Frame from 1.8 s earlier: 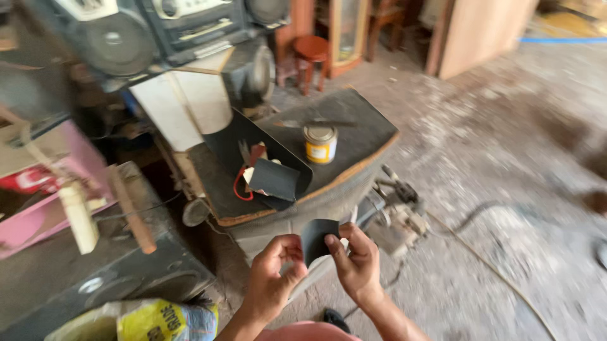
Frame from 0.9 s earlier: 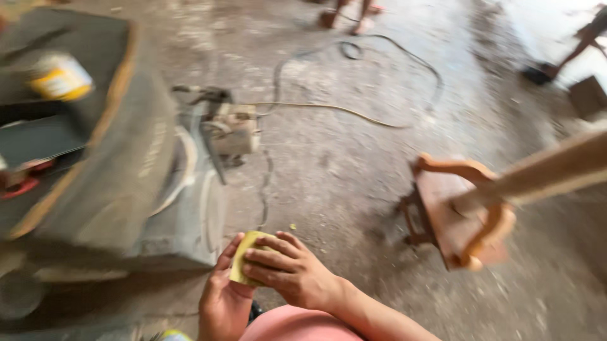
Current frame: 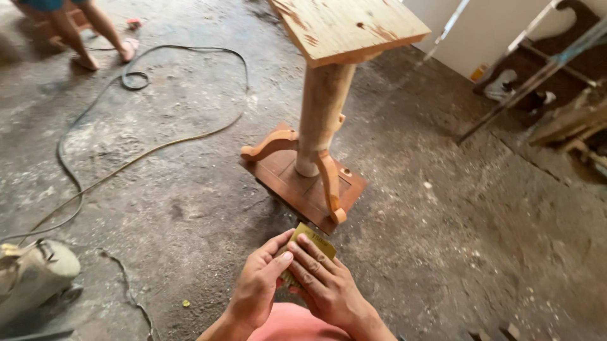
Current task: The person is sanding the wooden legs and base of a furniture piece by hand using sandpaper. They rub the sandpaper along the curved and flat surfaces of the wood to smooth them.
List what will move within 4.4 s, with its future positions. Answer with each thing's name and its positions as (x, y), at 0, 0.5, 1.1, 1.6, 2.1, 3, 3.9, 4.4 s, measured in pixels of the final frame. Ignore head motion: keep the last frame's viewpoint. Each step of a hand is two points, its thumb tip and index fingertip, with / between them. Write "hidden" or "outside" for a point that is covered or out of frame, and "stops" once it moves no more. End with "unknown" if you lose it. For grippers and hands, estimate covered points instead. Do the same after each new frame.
black sandpaper with yellow backing: (309, 250) (345, 206) (430, 169) (415, 128) (399, 90) (384, 128) (320, 126) (309, 105)
left hand: (289, 253)/(301, 232) (332, 203)/(340, 195) (426, 172)/(417, 159) (409, 135)/(397, 125) (396, 98)/(385, 92) (385, 176)/(383, 177) (305, 156)/(293, 165) (307, 155)/(298, 163)
right hand: (291, 282)/(289, 256) (341, 228)/(333, 203) (436, 188)/(432, 157) (422, 134)/(413, 113) (409, 103)/(393, 82) (390, 129)/(381, 128) (325, 125)/(316, 124) (315, 115)/(306, 115)

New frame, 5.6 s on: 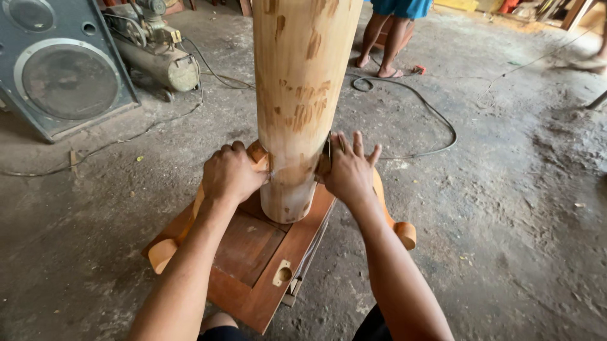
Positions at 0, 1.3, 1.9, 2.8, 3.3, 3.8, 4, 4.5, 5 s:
black sandpaper with yellow backing: (329, 152) (328, 147) (365, 124) (347, 144) (334, 146) (368, 137) (336, 151) (356, 129) (338, 142)
left hand: (266, 175)/(239, 153) (261, 172)/(247, 158) (257, 169)/(247, 161) (260, 170)/(248, 159) (260, 167)/(247, 158) (261, 168)/(246, 159) (261, 171)/(246, 160) (265, 168)/(246, 154) (248, 144)/(238, 159)
right hand: (327, 166)/(334, 138) (324, 166)/(336, 142) (348, 145)/(355, 142) (342, 150)/(350, 167) (337, 152)/(337, 148) (363, 149)/(360, 151) (337, 155)/(339, 151) (351, 140)/(354, 148) (337, 147)/(340, 141)

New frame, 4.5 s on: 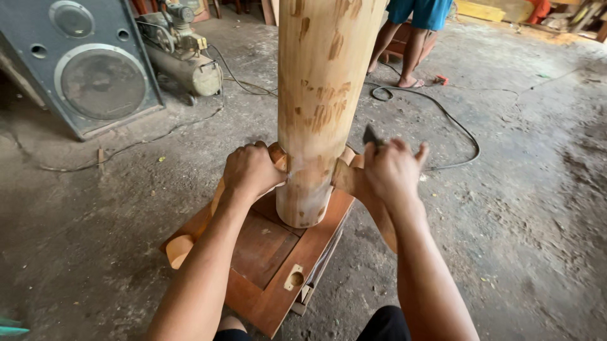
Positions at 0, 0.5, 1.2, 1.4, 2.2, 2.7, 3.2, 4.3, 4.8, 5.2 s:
black sandpaper with yellow backing: (373, 138) (354, 151) (353, 144) (356, 165) (357, 143) (340, 144) (360, 143) (366, 148) (367, 162) (357, 153)
left hand: (282, 174)/(265, 159) (266, 150)/(256, 164) (261, 148)/(257, 154) (265, 145)/(257, 153) (263, 146)/(255, 149) outside (389, 329)/(404, 326) (261, 132)/(251, 139) (261, 141)/(253, 137) (261, 139)/(251, 140)
right hand: (367, 149)/(370, 158) (353, 155)/(356, 151) (343, 155)/(351, 153) (361, 177)/(360, 173) (352, 155)/(357, 158) (338, 153)/(341, 162) (354, 153)/(358, 163) (359, 160)/(355, 163) (370, 166)/(363, 161) (357, 166)/(361, 157)

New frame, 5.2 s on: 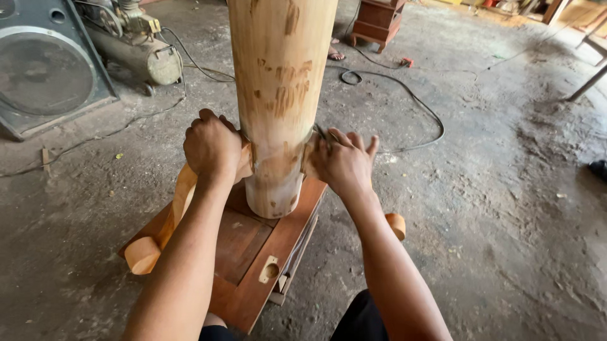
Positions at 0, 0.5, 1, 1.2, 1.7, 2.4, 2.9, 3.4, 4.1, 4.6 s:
black sandpaper with yellow backing: (323, 135) (314, 156) (335, 135) (354, 171) (331, 133) (392, 198) (401, 181) (370, 188) (371, 188) (350, 160)
right hand: (323, 149)/(328, 139) (318, 161)/(319, 161) (334, 146)/(334, 152) (348, 168)/(346, 156) (336, 148)/(337, 144) (389, 200)/(385, 194) (401, 182)/(403, 168) (368, 186)/(371, 170) (366, 184)/(366, 167) (348, 169)/(349, 151)

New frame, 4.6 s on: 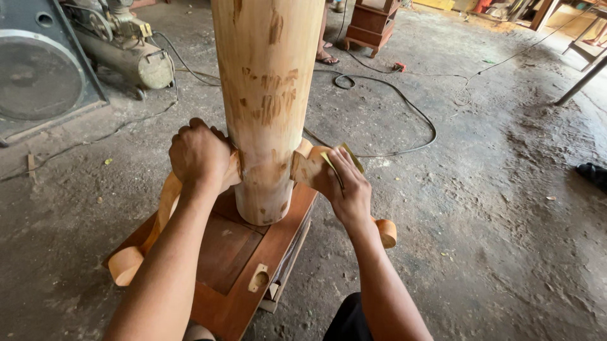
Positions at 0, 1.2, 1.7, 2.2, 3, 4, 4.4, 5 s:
black sandpaper with yellow backing: (339, 165) (328, 148) (296, 147) (312, 163) (304, 157) (307, 132) (344, 138) (343, 183)
right hand: (337, 174)/(337, 155) (326, 164)/(320, 149) (305, 148)/(303, 133) (304, 177)/(310, 150) (306, 172)/(314, 157) (309, 137)/(315, 140) (336, 143)/(356, 136) (346, 191)/(345, 171)

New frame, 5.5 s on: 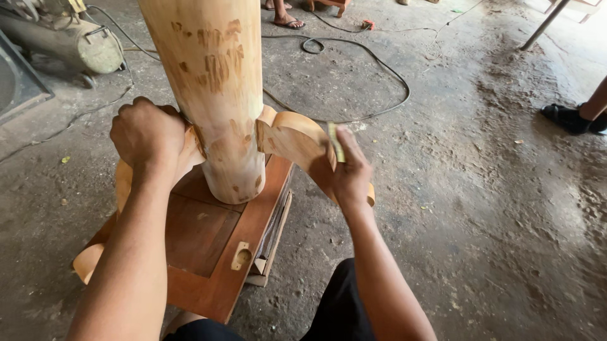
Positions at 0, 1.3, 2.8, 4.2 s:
black sandpaper with yellow backing: (336, 143) (350, 160) (335, 173) (281, 112)
left hand: (168, 114)/(157, 121) (236, 216)/(247, 212) (193, 99)/(171, 138) (227, 120)/(177, 128)
right hand: (331, 147)/(332, 130) (347, 160)/(350, 146) (331, 172)/(334, 156) (294, 117)/(292, 101)

